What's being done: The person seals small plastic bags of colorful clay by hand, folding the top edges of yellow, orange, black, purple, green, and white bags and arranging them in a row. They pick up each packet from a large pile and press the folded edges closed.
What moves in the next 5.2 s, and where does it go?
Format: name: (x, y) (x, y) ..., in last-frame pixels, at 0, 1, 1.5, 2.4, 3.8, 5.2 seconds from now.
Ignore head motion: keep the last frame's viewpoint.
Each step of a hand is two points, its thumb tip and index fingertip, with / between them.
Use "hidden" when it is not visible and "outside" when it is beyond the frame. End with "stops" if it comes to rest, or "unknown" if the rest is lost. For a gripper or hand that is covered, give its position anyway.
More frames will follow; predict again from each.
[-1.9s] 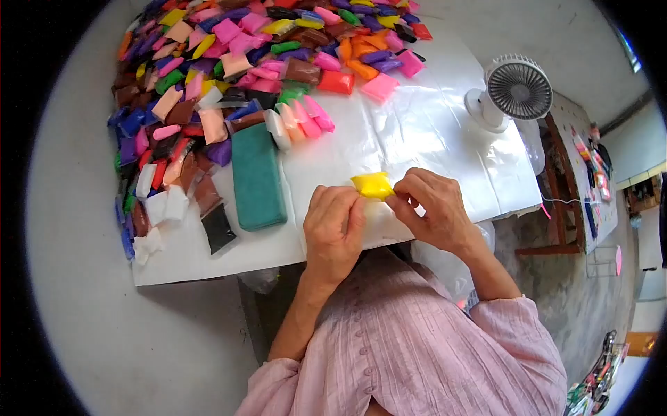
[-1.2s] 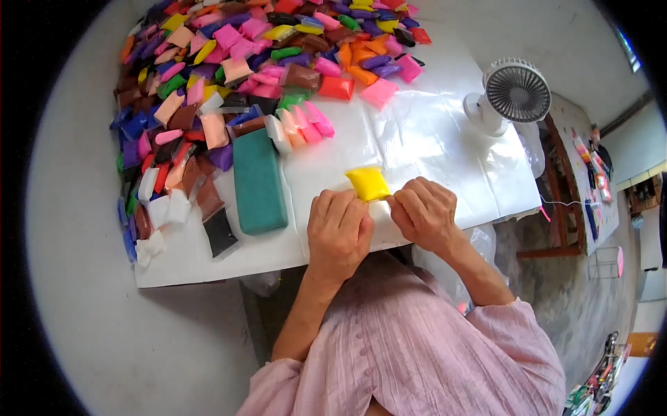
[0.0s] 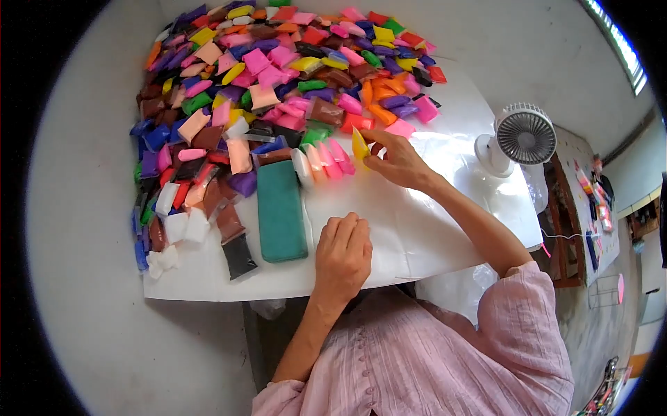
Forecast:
yellow clay packet: (361, 150) (361, 201) (360, 210) (353, 151) stops
left hand: (362, 235)/(364, 222) (347, 206)/(345, 196) (350, 201)/(347, 199) (358, 212)/(366, 209) (368, 218)/(371, 216) (372, 218)/(376, 216)
right hand: (366, 160)/(357, 136) (377, 210)/(364, 179) (375, 216)/(362, 184) (362, 162)/(352, 137) (376, 126)/(373, 119) (389, 169)/(391, 165)

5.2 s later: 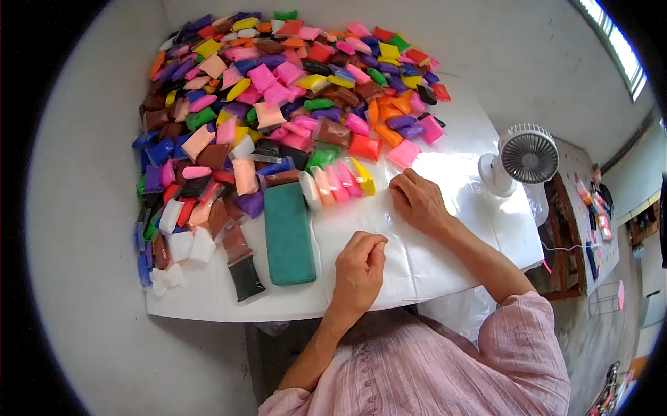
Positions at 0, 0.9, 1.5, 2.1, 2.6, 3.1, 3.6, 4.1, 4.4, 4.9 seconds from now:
left hand: (380, 243)/(384, 240) (381, 246)/(384, 241) (386, 243)/(388, 240) (384, 248)/(387, 245) (368, 236)/(372, 234) (381, 238)/(377, 230) (386, 238)/(377, 232) (385, 238)/(376, 230) (388, 240)/(381, 234) (375, 236)/(372, 232)
right hand: (396, 192)/(398, 188) (396, 192)/(398, 189) (398, 193)/(398, 188) (483, 276)/(481, 271) (443, 358)/(439, 355) (446, 357)/(442, 355) stops

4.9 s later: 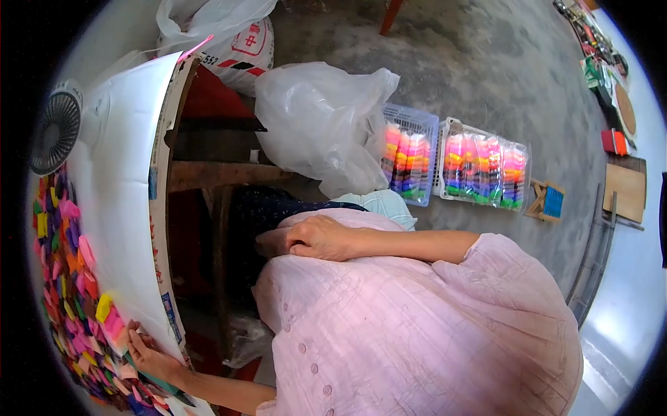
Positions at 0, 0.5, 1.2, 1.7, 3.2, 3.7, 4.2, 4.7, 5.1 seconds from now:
orange clay packet: (79, 263) (79, 263) (79, 263) (79, 263) (125, 313) (126, 312) (123, 315) (118, 305) (119, 314)
left hand: (129, 331)/(131, 322) (128, 330)/(129, 321) (131, 330)/(131, 321) (130, 335)/(131, 330) (125, 344)/(125, 333) (129, 340)/(132, 333) (124, 348)/(128, 337) stops
right hand: (293, 250)/(292, 249) (293, 248)/(293, 248) (280, 243)/(281, 240) (122, 307)/(121, 304) (109, 336)/(111, 325) (112, 342)/(114, 330) (116, 338)/(119, 327) (108, 322)/(118, 317) (124, 327)/(118, 318)

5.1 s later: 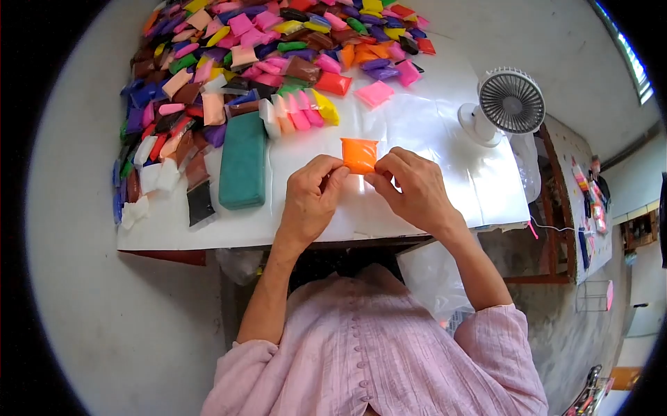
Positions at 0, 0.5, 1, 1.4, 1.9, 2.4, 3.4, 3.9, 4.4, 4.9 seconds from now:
orange clay packet: (359, 156) (364, 154) (362, 168) (363, 179) (365, 189) (366, 185) (339, 102) stops
left hand: (345, 169)/(344, 169) (343, 178)/(341, 177) (367, 180)/(366, 170) (353, 168)/(365, 167) (354, 168)/(368, 176) (356, 168)/(364, 170) (345, 155)/(349, 158) (347, 157)/(350, 158) stops
right hand: (372, 177)/(386, 175) (380, 180)/(387, 189) (378, 155)/(384, 130) (375, 175)/(367, 160) (379, 170)/(381, 158) (379, 174)/(383, 167) (347, 119)/(354, 110) (350, 118)/(353, 112) (375, 107)/(375, 99) (341, 83)/(348, 75)

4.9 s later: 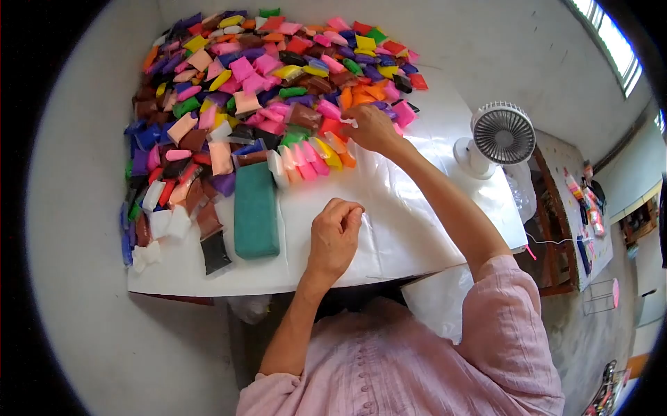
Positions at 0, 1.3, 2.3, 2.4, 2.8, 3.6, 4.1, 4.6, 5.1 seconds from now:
red clay packet: (335, 128) (381, 216) (377, 220) (375, 220) (374, 224) (398, 248) (402, 245) (398, 238) (407, 238)
left hand: (358, 211)/(359, 210) (357, 215)/(357, 204) (374, 222)/(364, 222) (365, 218)/(357, 217) (368, 228)/(363, 219) (386, 260)/(385, 256) (385, 259)/(387, 255) (379, 253)/(379, 249) (391, 258)/(389, 251)
right hand: (343, 130)/(348, 121) (407, 240)/(414, 218) (400, 216)/(392, 222) (404, 220)/(395, 227) (399, 223)/(392, 227) (410, 226)/(407, 235) (408, 225)/(407, 233) (419, 238)/(426, 233) (405, 244)/(405, 247)

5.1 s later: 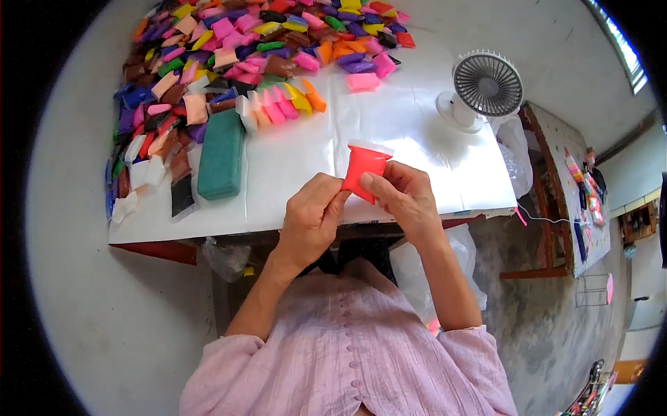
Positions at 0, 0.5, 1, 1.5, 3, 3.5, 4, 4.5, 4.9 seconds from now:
red clay packet: (365, 172) (370, 177) (366, 172) (364, 172) (329, 91) stops
left hand: (345, 192)/(345, 185) (358, 185)/(362, 181) (350, 186)/(345, 183) (352, 192)/(348, 188) (326, 156)/(323, 157) stops
right hand: (362, 177)/(365, 185) (366, 170)/(363, 173) (372, 155)/(372, 176) (374, 194)/(390, 198) (328, 106)/(336, 93) (336, 108)/(341, 90) (356, 93)/(362, 82) (365, 99)/(368, 89) (392, 63)/(396, 63)

